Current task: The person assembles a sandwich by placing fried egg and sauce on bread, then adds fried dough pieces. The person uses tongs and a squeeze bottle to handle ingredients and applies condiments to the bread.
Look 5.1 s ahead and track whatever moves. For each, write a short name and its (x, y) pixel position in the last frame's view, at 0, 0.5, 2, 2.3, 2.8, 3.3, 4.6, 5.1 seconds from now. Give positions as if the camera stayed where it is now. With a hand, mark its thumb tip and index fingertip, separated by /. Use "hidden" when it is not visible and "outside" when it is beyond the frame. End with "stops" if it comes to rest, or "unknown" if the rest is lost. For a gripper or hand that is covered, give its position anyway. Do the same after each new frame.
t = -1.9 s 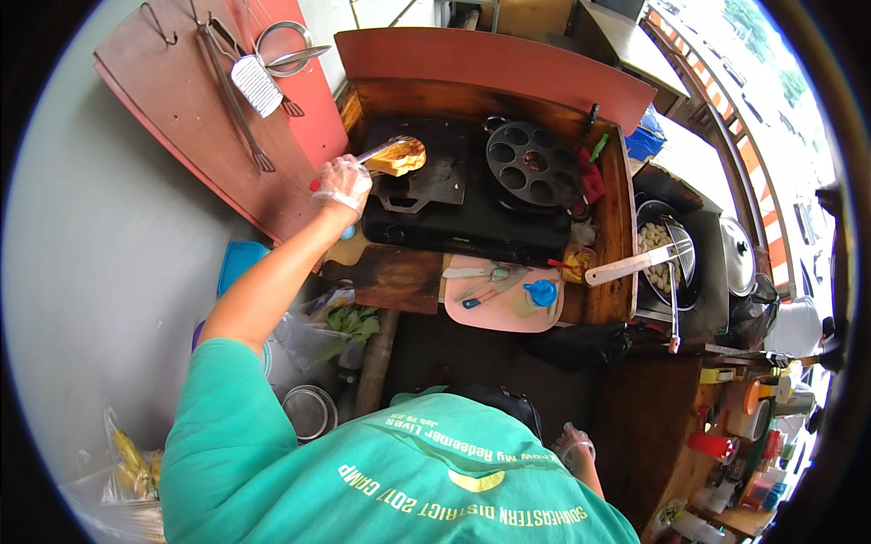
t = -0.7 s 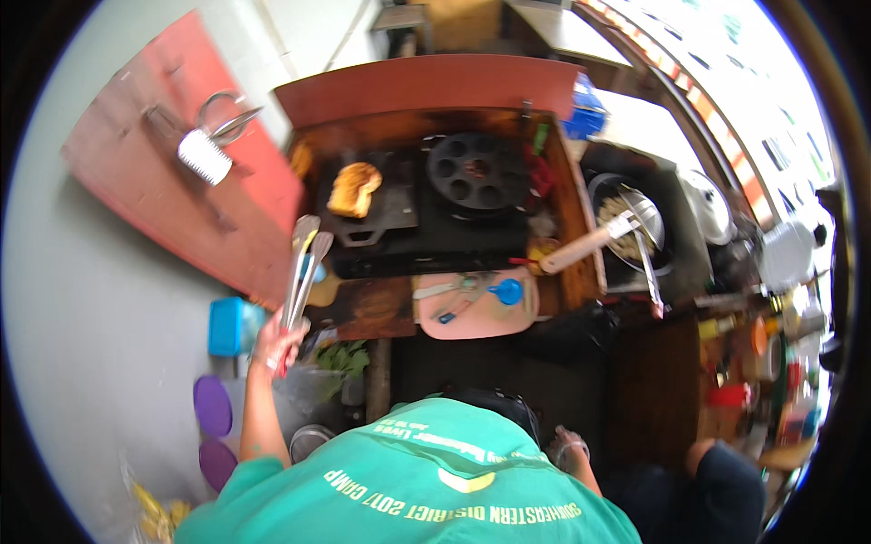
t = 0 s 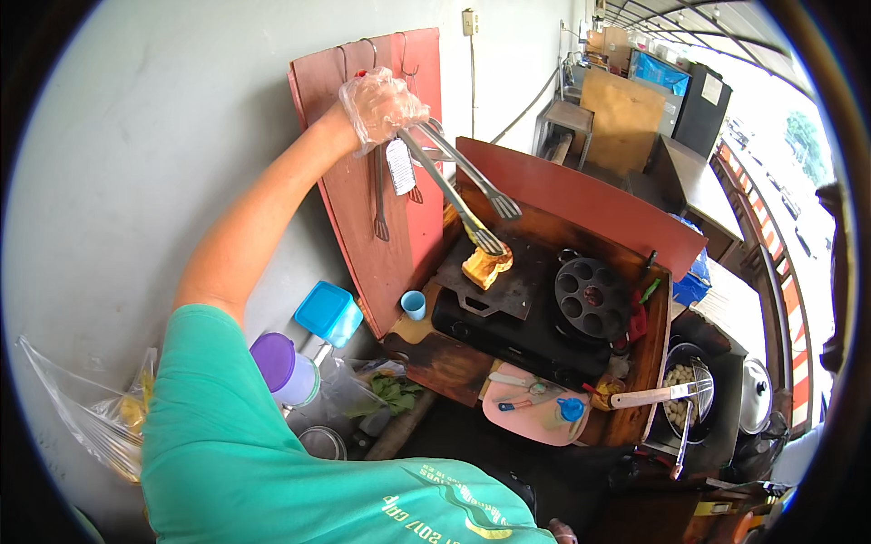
red-handled metal tongs: (438, 160) (381, 179) stops
wire strainer with wooden handle: (686, 390) (686, 390) (688, 373) (691, 370) (685, 360) (684, 354) (694, 345) (696, 378)
metal spatula with pink handle: (683, 438) (683, 438) (681, 436) (680, 436) (669, 432) (690, 437) (715, 458) (719, 458)
batch of fried dough pieces: (678, 388) (678, 388) (678, 388) (677, 396) (668, 392) (684, 397) (696, 405) (687, 408)
left hand: (402, 116)/(417, 115) (359, 139)/(375, 128) (610, 398)/(638, 380) (608, 400)/(642, 381) (614, 402)/(631, 380) (620, 389)/(628, 369) (642, 384)/(659, 356) (639, 407)/(660, 382)
right hand: (555, 517)/(552, 520) outside (666, 463)/(650, 463) (660, 465)/(650, 464) (644, 454)/(639, 466) (681, 464)/(662, 464) (695, 477)/(686, 483) (698, 479)/(684, 487)

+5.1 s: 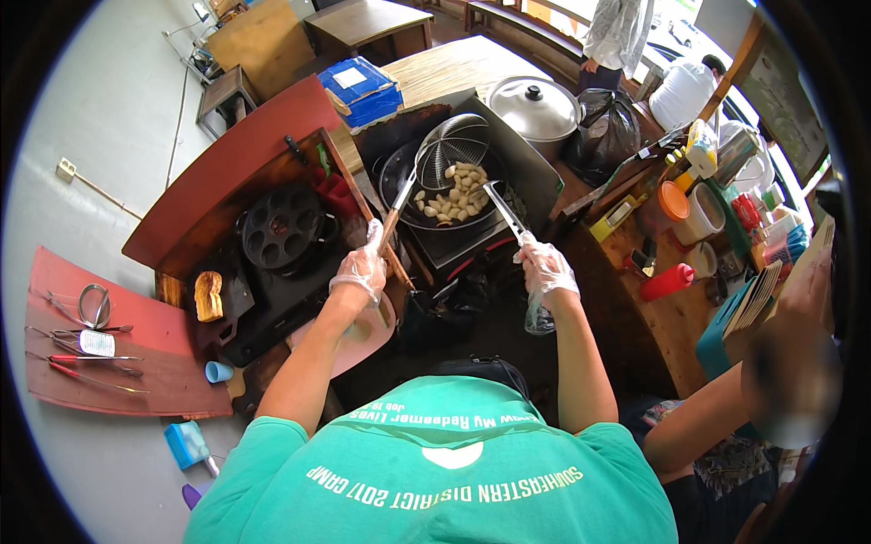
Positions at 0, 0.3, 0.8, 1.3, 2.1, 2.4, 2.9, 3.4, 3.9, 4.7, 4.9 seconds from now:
wire strainer with wooden handle: (415, 174) (411, 174) (407, 181) (386, 172) (387, 173) (387, 171) (424, 210) (394, 187) (422, 196) (428, 213) (420, 203)
batch of fried dough pieces: (455, 194) (449, 195) (447, 195) (439, 189) (443, 187) (447, 192) (464, 194) (428, 173) (460, 188) (466, 192) (452, 182)
left hand: (379, 260)/(373, 223) (372, 270)/(367, 225) (378, 270)/(374, 241) (361, 265)/(354, 226) (365, 256)/(357, 215) (381, 256)/(365, 224) (403, 258)/(404, 250) (384, 244)/(378, 240) (395, 260)/(399, 242) (391, 257)/(395, 251) (390, 254)/(395, 242)

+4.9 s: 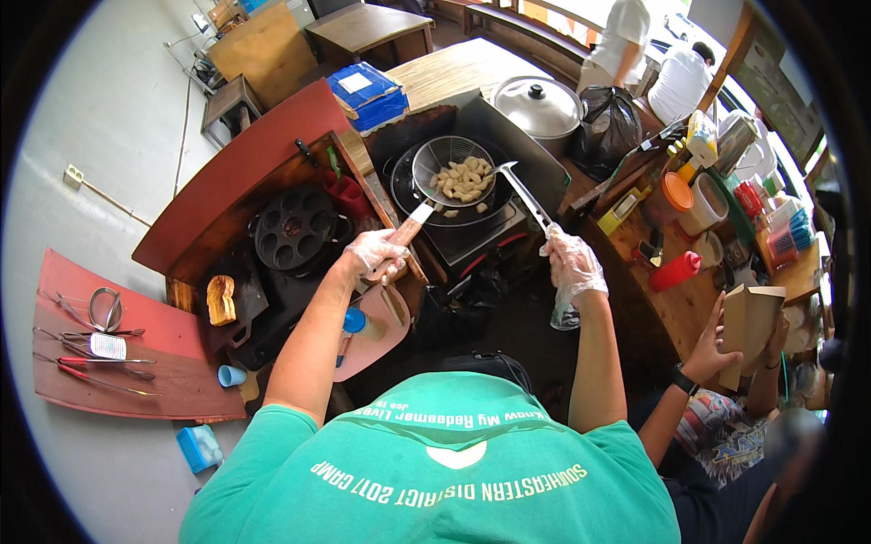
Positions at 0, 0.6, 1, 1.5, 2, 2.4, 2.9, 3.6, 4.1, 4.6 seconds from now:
wire strainer with wooden handle: (433, 200) (399, 182) (405, 185) (443, 212) (442, 205) (415, 181) (391, 183) (436, 206) (443, 215) (457, 216)
metal spatula with pink handle: (527, 197) (526, 206) (524, 209) (528, 206) (528, 205) (522, 211) (512, 219) (523, 203) (524, 200) (516, 204)
batch of fried dough pieces: (463, 180) (429, 165) (437, 176) (477, 193) (461, 175) (435, 152) (419, 165) (472, 192) stops
left hand: (405, 250)/(409, 240) (381, 239)/(382, 222) (379, 247)/(380, 235) (404, 254)/(412, 245) (412, 254)/(415, 246) (397, 244)/(399, 229) (379, 237)/(376, 237) (404, 261)/(412, 242) (407, 251)/(413, 247) (412, 241)/(420, 243)
right hand: (551, 231)/(550, 252) (550, 236)/(547, 260) (551, 236)/(549, 260) (555, 238)/(553, 262) (554, 238)/(555, 259) (548, 242)/(547, 261) (530, 242)/(532, 262) (547, 237)/(544, 254) (545, 231)/(549, 251) (543, 229)/(544, 252)

